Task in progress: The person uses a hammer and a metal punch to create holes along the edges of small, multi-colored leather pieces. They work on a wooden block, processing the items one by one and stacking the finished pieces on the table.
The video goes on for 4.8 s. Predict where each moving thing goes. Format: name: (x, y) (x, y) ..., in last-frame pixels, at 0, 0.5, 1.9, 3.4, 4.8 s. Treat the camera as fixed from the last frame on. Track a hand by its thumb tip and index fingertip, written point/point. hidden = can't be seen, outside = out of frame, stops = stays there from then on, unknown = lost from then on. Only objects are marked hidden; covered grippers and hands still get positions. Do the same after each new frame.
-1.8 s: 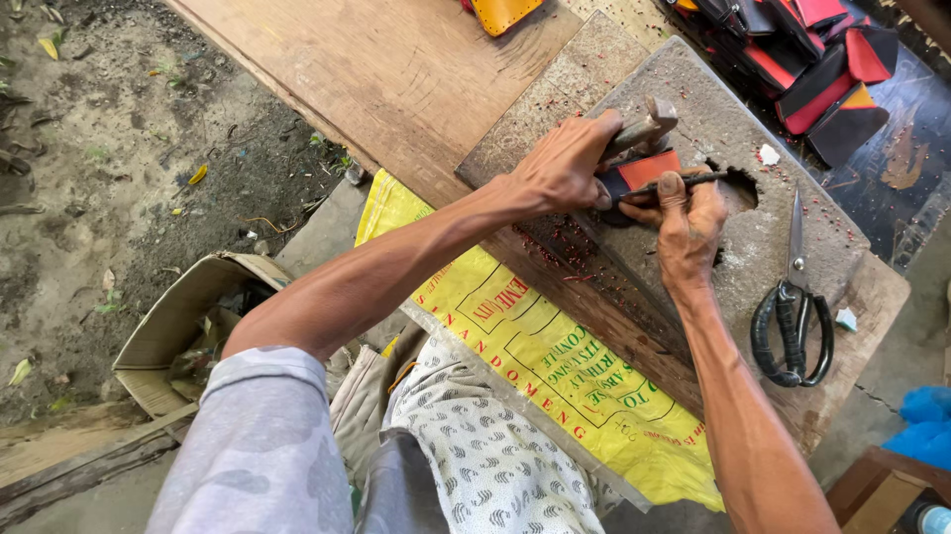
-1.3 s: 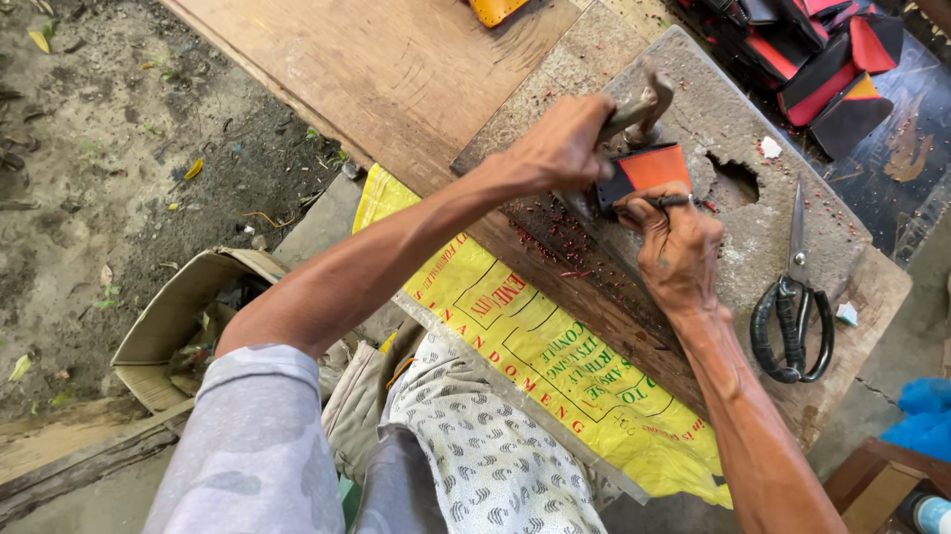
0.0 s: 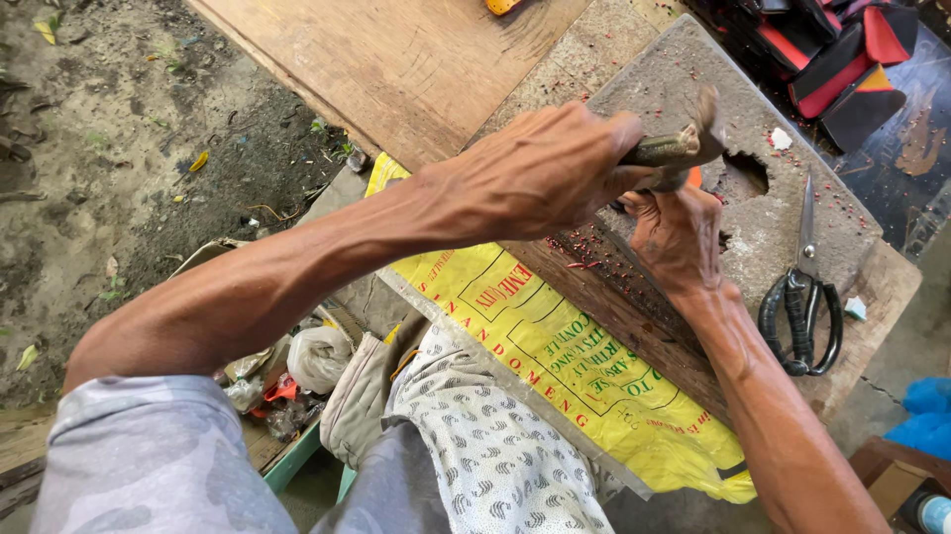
claw hammer with dark handle: (648, 150) (619, 149) (627, 89) (668, 106) (796, 32)
black, orange and red leather piece: (689, 178) (677, 174) (637, 180) (642, 189) hidden
left hand: (653, 174)/(610, 158) (624, 163)/(591, 153) (644, 120)/(602, 113) (678, 138)/(637, 128) (754, 110)/(783, 63)
right hand: (625, 187)/(632, 183) (637, 191)/(635, 183) (628, 177)/(637, 184) (641, 186)/(649, 194) (664, 200)/(658, 197)

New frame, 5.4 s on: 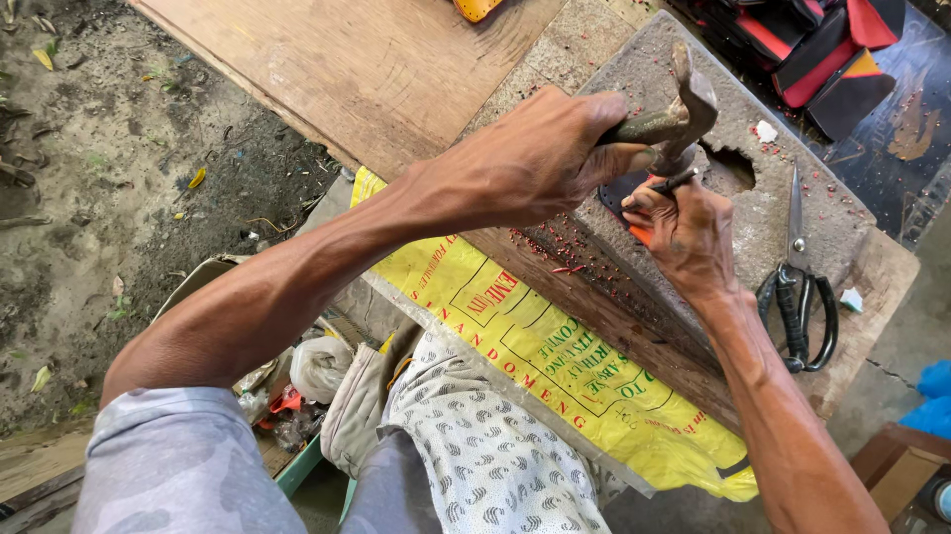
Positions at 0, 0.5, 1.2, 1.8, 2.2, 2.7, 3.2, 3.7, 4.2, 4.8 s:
claw hammer with dark handle: (636, 129) (773, 42) (652, 137) (775, 83) (611, 124) (567, 86) (566, 73) (564, 88) (691, 9) (613, 108)
thin metal punch: (669, 182) (657, 188) (679, 191) (693, 196) (703, 199) (664, 167) (633, 170) (632, 164) (636, 168) (641, 172)
black, orange and red leather piece: (630, 205) (632, 219) (642, 210) (644, 234) (648, 200) (607, 168) (597, 165) (600, 162) (604, 194) (607, 178)
left hand: (650, 161)/(612, 151) (747, 97)/(765, 53) (666, 168)/(624, 160) (773, 133)/(751, 101) (616, 168)/(602, 146) (576, 141)/(552, 100) (590, 107)/(559, 94) (584, 121)/(541, 127) (677, 71)/(702, 30) (618, 139)/(580, 127)
right hand: (640, 187)/(642, 189) (644, 192)/(643, 205) (650, 194)/(655, 195) (651, 193)/(660, 209) (697, 187)/(683, 198) (656, 157)/(644, 167) (616, 165)/(617, 174) (615, 163)/(618, 170) (611, 168)/(619, 179) (623, 173)/(625, 178)

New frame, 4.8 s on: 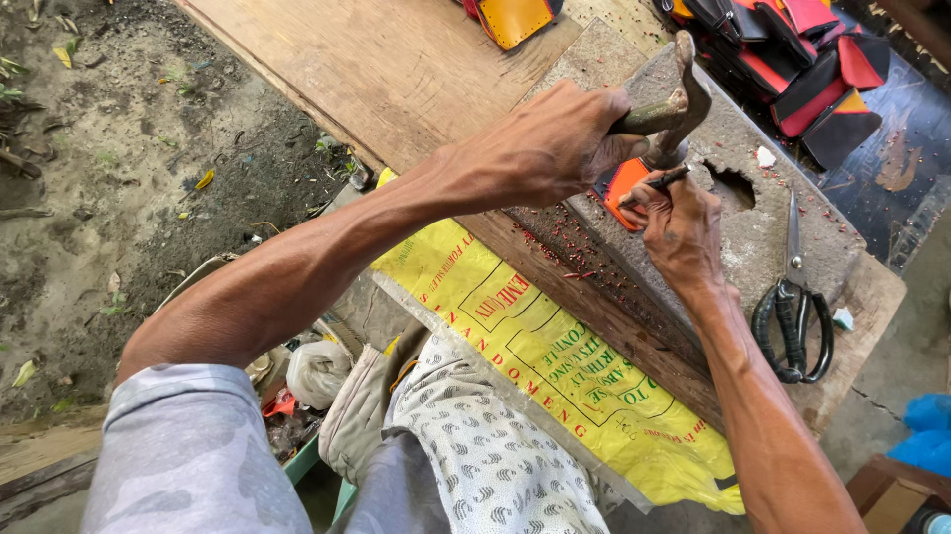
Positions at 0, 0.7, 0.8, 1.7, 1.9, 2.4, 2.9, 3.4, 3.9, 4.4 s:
claw hammer with dark handle: (639, 119) (651, 150) (646, 129) (816, 11) (784, 56) (662, 127) (732, 94) (640, 125) (579, 121) (590, 136)
thin metal punch: (657, 184) (667, 184) (668, 184) (660, 191) (667, 191) (682, 191) (672, 192) (677, 184) (695, 191) (679, 177)
black, orange and red leather piece: (624, 188) (625, 206) (630, 192) (636, 197) (633, 213) (645, 189) (637, 191) (637, 188) (640, 174) (642, 177)
left hand: (644, 148)/(606, 136) (633, 161)/(614, 162) (643, 161)/(611, 155) (784, 62)/(813, 11) (759, 103)/(747, 71) (670, 152)/(626, 155) (744, 134)/(753, 104) (633, 144)/(611, 159) (576, 149)/(584, 123) (598, 175)/(584, 146)
right hand: (640, 184)/(641, 189) (634, 196)/(641, 193) (645, 186)/(647, 192) (638, 192)/(644, 200) (641, 188)/(650, 207) (661, 189)/(662, 194) (655, 191)/(650, 203) (660, 183)/(662, 190) (681, 181)/(675, 192) (664, 165)/(659, 174)

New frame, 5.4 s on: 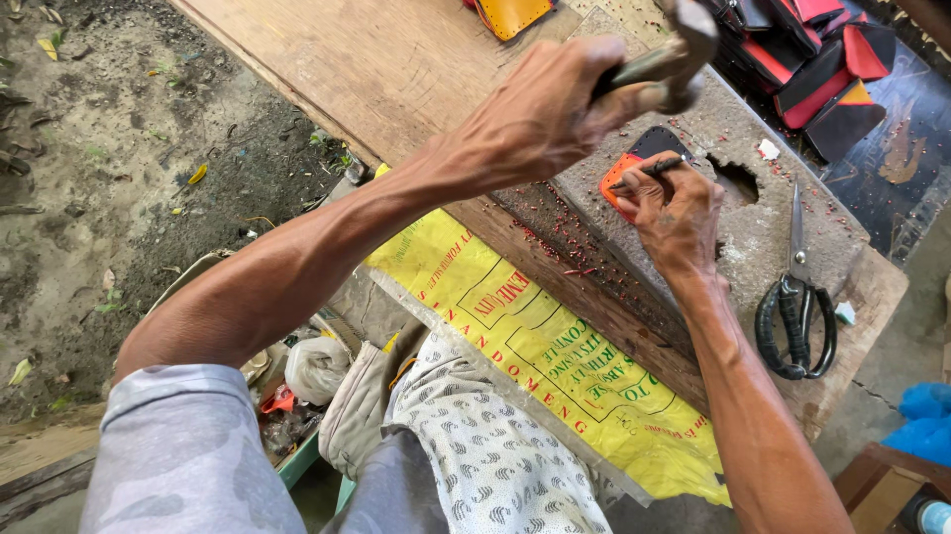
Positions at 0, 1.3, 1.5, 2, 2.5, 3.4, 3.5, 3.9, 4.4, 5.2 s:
claw hammer with dark handle: (632, 70) (702, 23) (719, 11) (717, 25) (638, 107) (665, 113) (656, 98) (649, 97) (664, 96) (679, 143)
thin metal punch: (648, 172) (640, 169) (649, 166) (643, 163) (650, 177) (664, 168) (666, 167) (666, 173) (665, 178) (679, 185)
black, orange and red leather piece: (639, 169) (641, 173) (642, 171) (643, 171) (635, 184) (633, 185) (634, 180) (637, 179) (636, 179) (626, 208)
left hand: (661, 99)/(606, 106) (725, 65)/(724, 34) (710, 43)/(736, 13) (709, 81)/(684, 63) (656, 134)/(615, 122) (643, 123)/(617, 139) (657, 121)/(623, 114) (650, 124)/(614, 111) (664, 125)/(625, 109) (687, 150)/(663, 138)
right hand: (630, 166)/(629, 177) (617, 167)/(628, 181) (623, 165)/(629, 173) (624, 165)/(632, 177) (639, 169)/(637, 177) (636, 171)/(644, 187) (645, 165)/(647, 177) (645, 169)/(648, 182) (645, 173)/(641, 184) (629, 187)/(645, 202)

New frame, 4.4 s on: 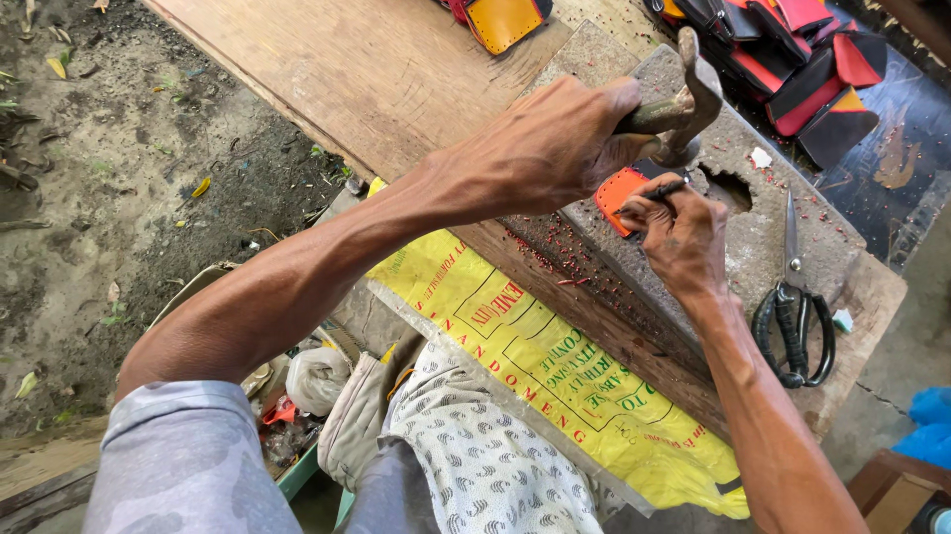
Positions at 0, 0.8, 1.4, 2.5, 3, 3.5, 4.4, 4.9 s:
claw hammer with dark handle: (648, 117) (666, 162) (604, 168) (584, 152) (619, 139) (781, 44) (596, 174) (593, 173)
thin metal punch: (657, 193) (671, 200) (682, 206) (662, 206) (654, 201) (661, 195) (669, 203) (666, 207)
black, orange and red leather piece: (629, 194) (620, 223) (636, 196) (642, 191) (641, 192) (633, 209) (646, 191) (646, 190)
left hand: (649, 145)/(611, 130) (672, 169)/(649, 157) (612, 185)/(579, 176) (586, 167)/(568, 165) (633, 158)/(604, 160) (758, 87)/(789, 53) (592, 186)/(570, 191) (595, 190)/(573, 191)
right hand: (637, 188)/(634, 199) (623, 202)/(639, 216) (674, 194)/(666, 199) (647, 201)/(644, 210) (646, 202)/(636, 207) (636, 200)/(642, 214) (657, 200)/(648, 210) (654, 207)/(644, 217)

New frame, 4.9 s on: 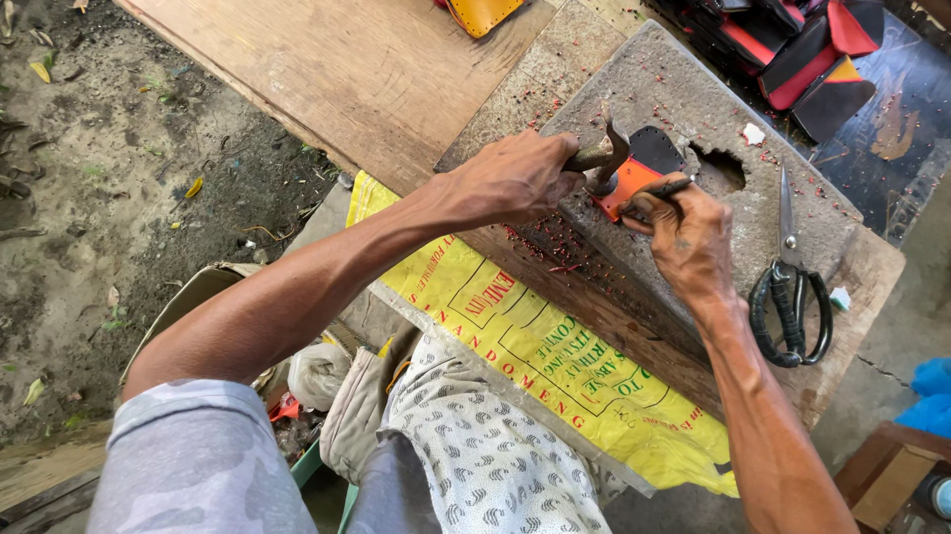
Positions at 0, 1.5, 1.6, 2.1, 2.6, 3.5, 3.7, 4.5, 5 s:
claw hammer with dark handle: (580, 159) (715, 109) (692, 148) (670, 156) (527, 157) (532, 171) (532, 171) (539, 160) (508, 125)
thin metal punch: (657, 191) (659, 187) (660, 197) (712, 194) (767, 192) hidden hidden (773, 157) (652, 248)
black, orange and red leather piece: (636, 174) (626, 206) (619, 220) (622, 214) (705, 181) (684, 166) (657, 162) (680, 180) (636, 189)
left hand: (582, 177)/(561, 178) (729, 137)/(714, 114) (703, 165)/(675, 154) (667, 174)/(640, 169) (551, 161)/(553, 142) (665, 195)/(661, 156) (636, 179)/(633, 154) (560, 170)/(546, 146) (544, 150)/(508, 142)
right hand: (645, 191)/(634, 202) (640, 193)/(639, 209) (639, 192)/(637, 211) (640, 189)/(630, 194) (797, 165)/(774, 176) (732, 191)/(729, 163) (721, 179)/(710, 159) (716, 175)/(736, 150) (643, 239)/(633, 221)

